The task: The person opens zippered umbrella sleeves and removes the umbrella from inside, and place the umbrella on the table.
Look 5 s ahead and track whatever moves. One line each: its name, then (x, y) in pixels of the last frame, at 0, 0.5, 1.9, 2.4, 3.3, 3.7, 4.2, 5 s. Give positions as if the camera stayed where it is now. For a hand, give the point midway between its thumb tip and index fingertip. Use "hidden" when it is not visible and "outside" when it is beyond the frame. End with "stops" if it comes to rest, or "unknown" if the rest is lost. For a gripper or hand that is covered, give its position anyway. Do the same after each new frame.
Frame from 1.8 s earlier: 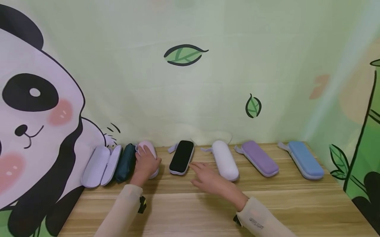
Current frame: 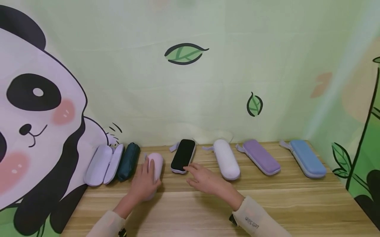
pink zippered umbrella case: (152, 176) (153, 186) (175, 208) stops
left hand: (156, 165) (158, 174) (174, 207) stops
right hand: (184, 169) (184, 170) (186, 184) (186, 184) (186, 185) (187, 184) (187, 183) (194, 186)

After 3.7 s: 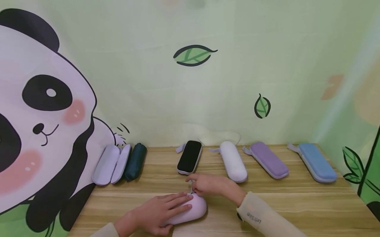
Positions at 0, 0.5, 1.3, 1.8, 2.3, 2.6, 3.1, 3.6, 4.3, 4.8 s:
pink zippered umbrella case: (182, 209) (182, 209) (182, 208) (184, 205) (185, 205) (186, 206) (190, 208) (188, 210) stops
right hand: (194, 185) (193, 184) (201, 187) (205, 193) (202, 187) (201, 188) (201, 193) (202, 193) (197, 186) (196, 186)

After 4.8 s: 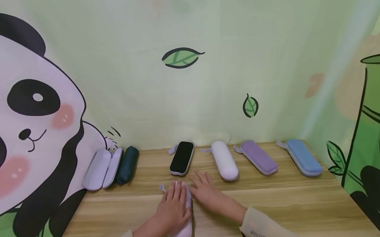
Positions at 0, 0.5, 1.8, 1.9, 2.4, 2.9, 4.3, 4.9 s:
pink zippered umbrella case: (180, 211) (178, 208) (178, 201) (178, 201) (179, 200) (182, 196) (187, 189) (191, 197)
left hand: (186, 189) (180, 183) (178, 189) (178, 192) (178, 190) (180, 186) (186, 180) (192, 200)
right hand: (188, 187) (190, 193) (197, 188) (197, 187) (200, 187) (202, 192) (200, 189) (206, 186)

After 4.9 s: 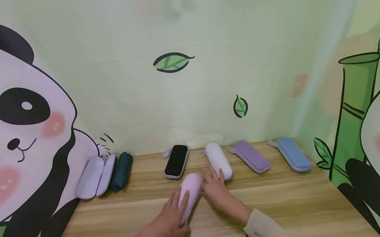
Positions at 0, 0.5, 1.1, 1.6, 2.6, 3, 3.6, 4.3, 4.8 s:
pink zippered umbrella case: (187, 199) (187, 198) (186, 197) (187, 196) (183, 201) (184, 209) (189, 205) (189, 196) (182, 199)
left hand: (188, 202) (185, 202) (185, 199) (186, 197) (187, 184) (189, 206) (202, 214) (195, 206) (178, 213)
right hand: (201, 187) (199, 187) (194, 192) (191, 196) (194, 165) (194, 166) (193, 167) (193, 169) (183, 178)

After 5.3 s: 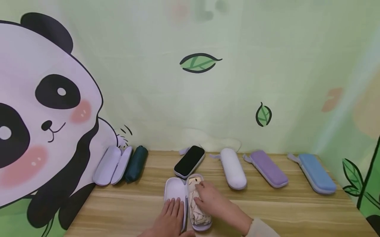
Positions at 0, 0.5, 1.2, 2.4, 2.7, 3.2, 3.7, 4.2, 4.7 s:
pink zippered umbrella case: (187, 204) (186, 203) (186, 204) (172, 206) (167, 206) (161, 202) (138, 196) (145, 178) (145, 166)
beige folded umbrella: (199, 203) (199, 202) (200, 201) (201, 208) (202, 207) (193, 210) (169, 199) (173, 186) (169, 171)
right hand: (193, 186) (191, 186) (191, 185) (197, 182) (206, 176) (213, 173) (208, 175) (206, 176) (209, 176)

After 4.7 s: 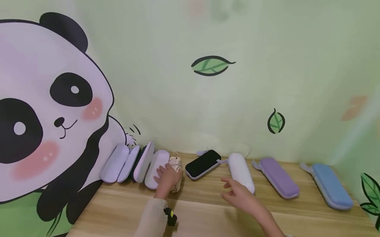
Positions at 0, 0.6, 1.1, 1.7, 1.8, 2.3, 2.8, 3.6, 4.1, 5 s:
pink zippered umbrella case: (151, 167) (155, 160) stops
beige folded umbrella: (175, 173) (177, 165) stops
black zippered umbrella case: (203, 165) (203, 165) (203, 165) (203, 165) (203, 165) (201, 164) (201, 195) (199, 216) stops
left hand: (173, 163) (176, 156) (178, 154) (180, 151) (183, 151) (203, 161) (203, 190) (201, 212) stops
right hand: (216, 181) (208, 185) (208, 186) (215, 181) (215, 180) (215, 177) (221, 181) (217, 197) stops

